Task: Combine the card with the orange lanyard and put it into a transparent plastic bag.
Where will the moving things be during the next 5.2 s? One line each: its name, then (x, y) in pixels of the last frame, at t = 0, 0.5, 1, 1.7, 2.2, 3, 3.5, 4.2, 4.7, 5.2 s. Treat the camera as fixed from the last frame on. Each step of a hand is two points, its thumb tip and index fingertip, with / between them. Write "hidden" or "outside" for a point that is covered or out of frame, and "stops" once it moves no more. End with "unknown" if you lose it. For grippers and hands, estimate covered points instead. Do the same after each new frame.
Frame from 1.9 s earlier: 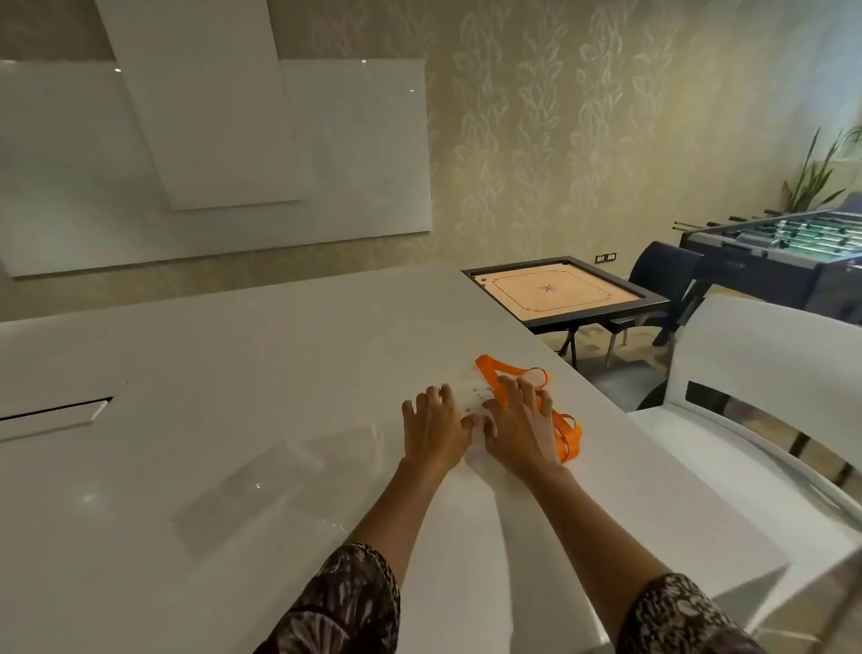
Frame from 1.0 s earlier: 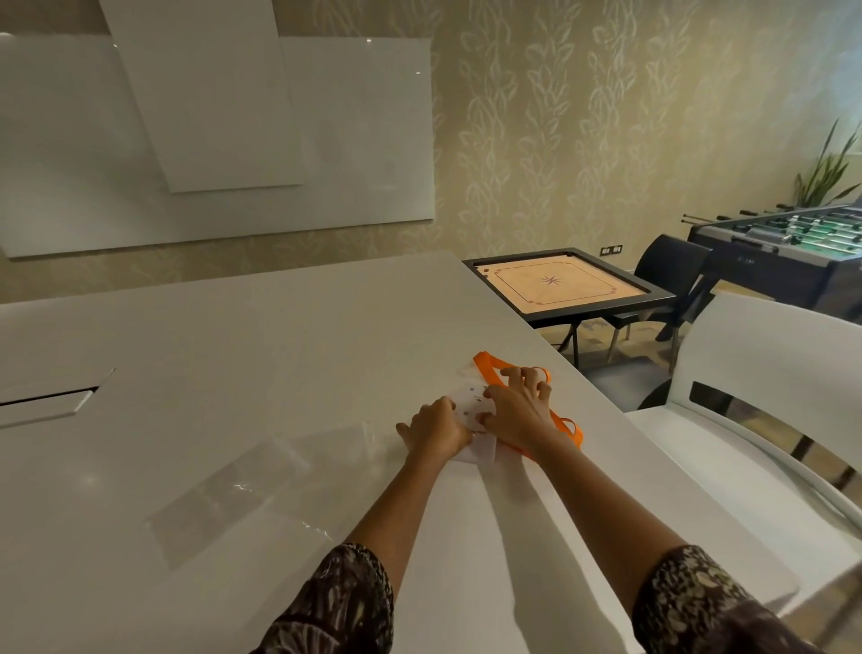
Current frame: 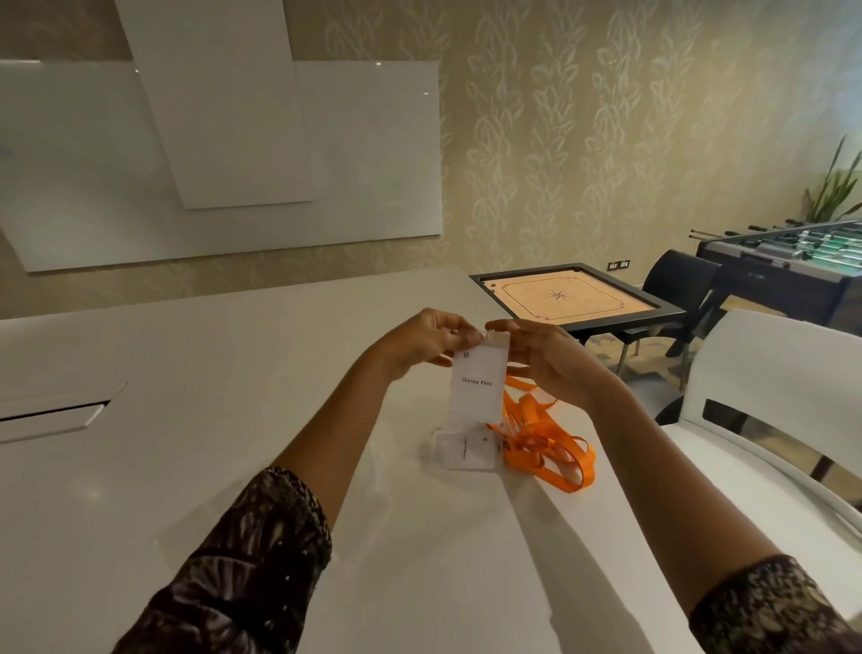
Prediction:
white name card with orange lanyard: (478, 382) (491, 307) (471, 322) (428, 337) (435, 361) (476, 330) (454, 295) (424, 314) (416, 354) (444, 379)
left hand: (480, 330)/(481, 339) (461, 288)/(456, 291) (451, 310)/(443, 322) (425, 334)/(418, 338) (441, 365)/(426, 361) (458, 322)/(464, 322) (444, 296)/(442, 301) (414, 313)/(400, 321) (408, 351)/(395, 346) (443, 382)/(435, 374)
right hand: (509, 328)/(489, 329) (498, 329)/(487, 311) (485, 338)/(479, 335) (458, 389)/(460, 371) (474, 366)/(471, 366) (499, 325)/(482, 317) (452, 329)/(450, 323) (438, 358)/(429, 370) (467, 344)/(464, 359) (481, 325)/(479, 338)

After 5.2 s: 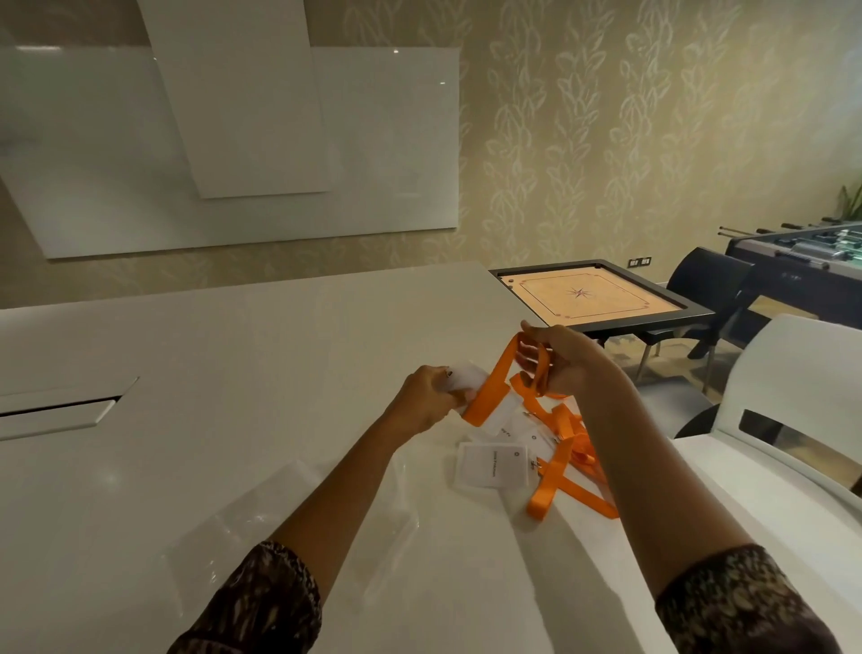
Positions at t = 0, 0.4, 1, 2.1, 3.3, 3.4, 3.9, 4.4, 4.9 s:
white name card with orange lanyard: (474, 388) (482, 398) (453, 365) (450, 391) (390, 436) (384, 440) (370, 424) (328, 453) (319, 456)
transparent plastic bag: (236, 529) (236, 529) (236, 529) (236, 529) (236, 529) (236, 529) (236, 529) (236, 529) outside
left hand: (474, 392)/(464, 382) (468, 389)/(475, 382) (439, 364)/(433, 365) (418, 380)/(418, 378) (361, 411)/(364, 399) (355, 414)/(361, 400) (284, 447)/(281, 450) (287, 506)/(231, 521) (245, 492)/(235, 497)
right hand: (517, 330)/(515, 345) (517, 357)/(500, 355) (471, 395)/(467, 397) (461, 370)/(459, 371) (399, 412)/(391, 402) (394, 419)/(385, 410) (387, 416)/(386, 418) (341, 458)/(351, 461) (334, 458)/(339, 464)

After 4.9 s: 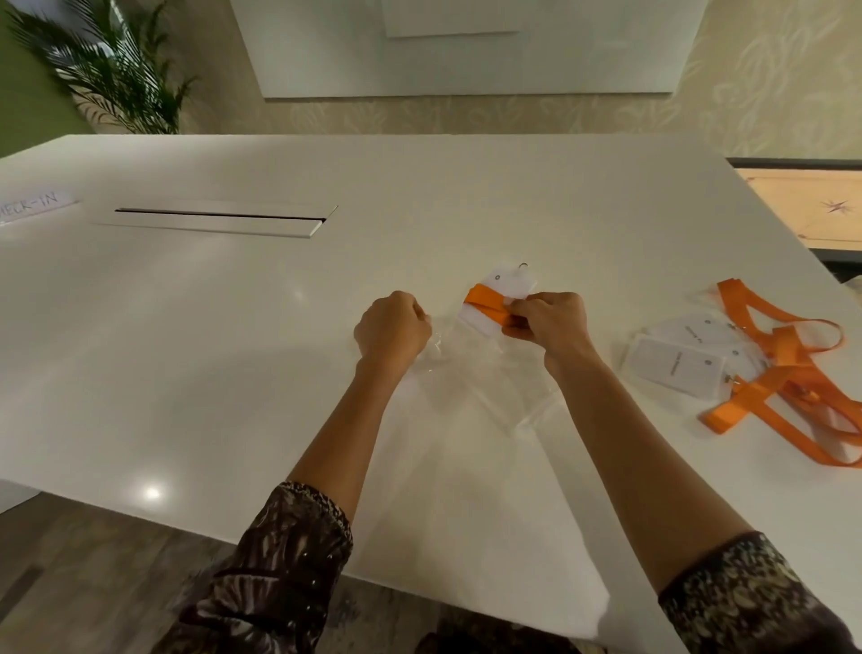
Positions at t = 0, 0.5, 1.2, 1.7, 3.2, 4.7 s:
white name card with orange lanyard: (494, 302) (556, 291) (534, 302) (538, 302) (511, 299) (494, 298)
transparent plastic bag: (418, 353) (489, 348) (519, 348) (526, 347) (503, 330) (499, 315)
left hand: (426, 315)/(417, 317) (513, 328)/(476, 329) (497, 327)/(481, 329) (488, 326)/(478, 324) (491, 311)/(488, 297) (497, 297)/(495, 287)
right hand: (509, 308)/(511, 315) (570, 299)/(571, 305) (545, 309)/(546, 320) (546, 311)/(548, 321) (516, 310)/(515, 313) (510, 286)/(505, 235)

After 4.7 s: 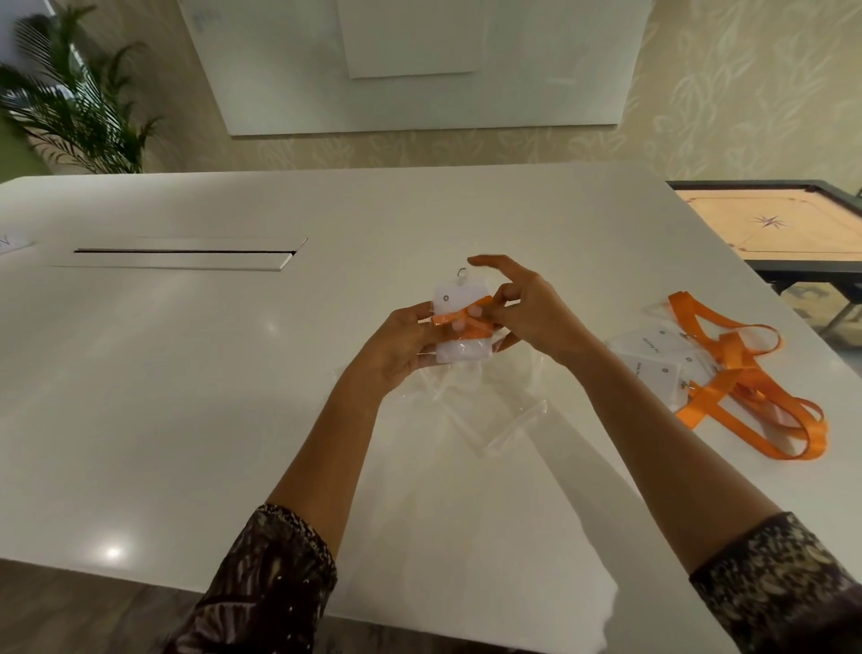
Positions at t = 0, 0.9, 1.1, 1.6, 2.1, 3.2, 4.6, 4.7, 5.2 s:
white name card with orange lanyard: (462, 321) (459, 346) (460, 339) (461, 341) (444, 325) (441, 354) (411, 354) (409, 354) (394, 354)
transparent plastic bag: (462, 337) (459, 345) (460, 338) (461, 338) (446, 323) (443, 351) (411, 353) (410, 351) (395, 351)
left hand: (465, 320)/(463, 311) (459, 294)/(458, 294) (459, 293)/(458, 290) (453, 289)/(447, 288) (429, 285)/(424, 284) (440, 316)/(439, 290) (410, 308)/(411, 296) (414, 309)/(415, 303) (404, 304)/(395, 305)
right hand: (476, 309)/(468, 261) (487, 310)/(474, 299) (485, 299)/(481, 290) (486, 299)/(486, 294) (492, 338)/(496, 338) (463, 317)/(455, 317) (427, 305)/(426, 309) (426, 305)/(425, 309) (418, 301)/(431, 309)

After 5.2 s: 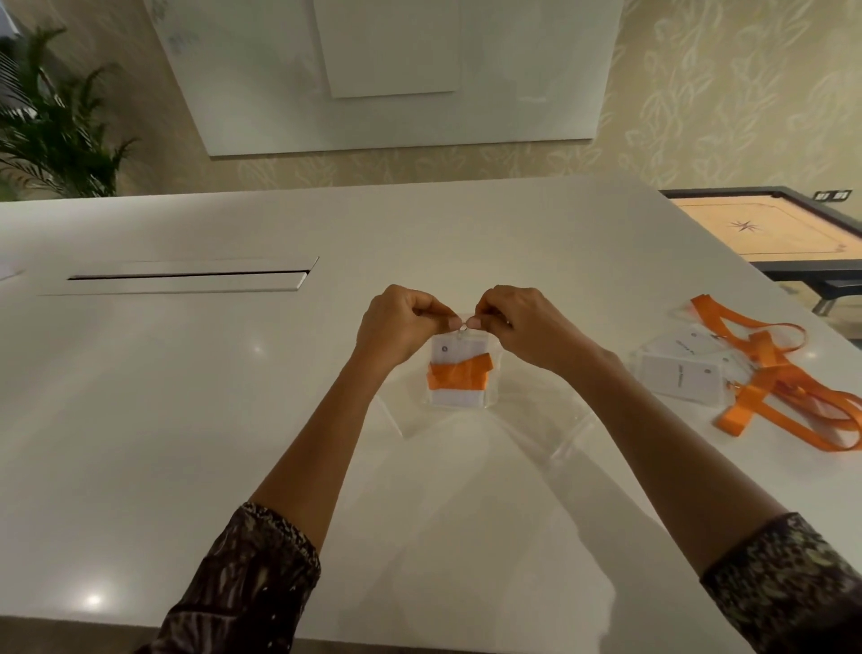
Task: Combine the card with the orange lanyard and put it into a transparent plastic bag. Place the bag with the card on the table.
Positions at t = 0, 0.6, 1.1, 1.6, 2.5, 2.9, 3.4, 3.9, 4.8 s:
white name card with orange lanyard: (459, 369) (459, 363) (446, 342) (398, 350) (208, 337) (215, 331) (220, 334) stops
transparent plastic bag: (461, 367) (460, 359) (446, 339) (399, 346) (208, 338) (214, 331) (220, 333) stops
left hand: (460, 318)/(449, 320) (433, 317)/(429, 319) (402, 306)/(406, 310) (350, 310)/(357, 317) (194, 309)/(194, 313) (207, 306)/(204, 315) (215, 309)/(209, 316) (252, 285)/(246, 283) (590, 323)/(575, 305)
right hand: (473, 315)/(483, 323) (488, 314)/(489, 322) (484, 298)/(477, 308) (424, 297)/(418, 309) (256, 312)/(258, 313) (261, 308)/(262, 314) (270, 313)/(269, 318) (297, 305)/(295, 304) (621, 330)/(612, 326)

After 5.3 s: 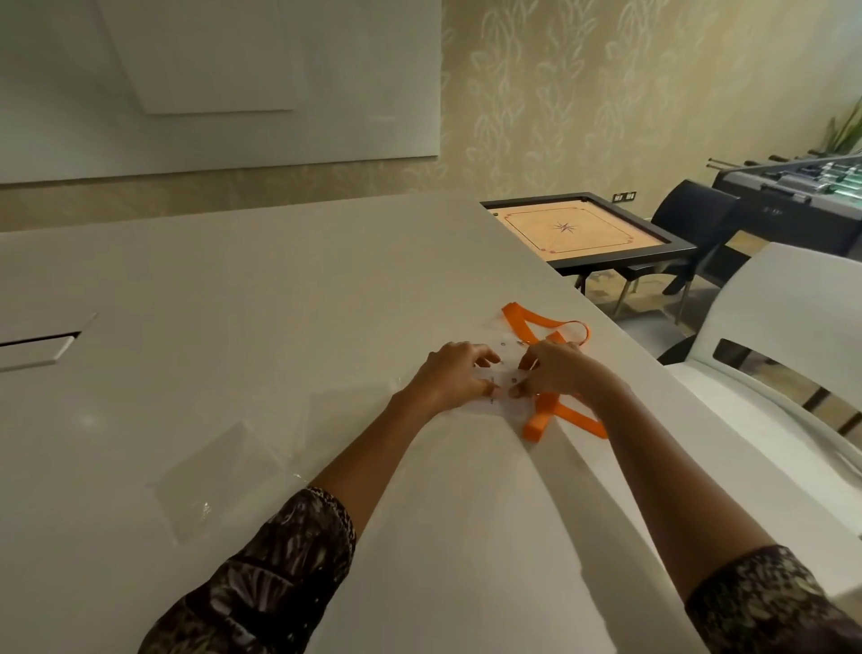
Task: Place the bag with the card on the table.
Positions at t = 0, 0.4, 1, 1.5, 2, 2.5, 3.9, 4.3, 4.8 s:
white name card with orange lanyard: (496, 388) (515, 363) (520, 339) (550, 326) (538, 258) (501, 275) (524, 334) (503, 271) (460, 248)
left hand: (501, 392)/(496, 361) (521, 345)/(516, 336) (511, 299)/(510, 293) (528, 289)/(520, 274) (491, 225)/(488, 231) (440, 258)/(435, 260) (479, 329)/(490, 313) (461, 282)/(461, 261) (429, 265)/(418, 261)
right hand: (512, 389)/(520, 368) (529, 332)/(527, 330) (539, 303)/(519, 305) (523, 293)/(515, 282) (527, 300)/(513, 285) (496, 320)/(488, 330) (526, 308)/(509, 313) (499, 303)/(484, 294) (475, 301)/(457, 324)

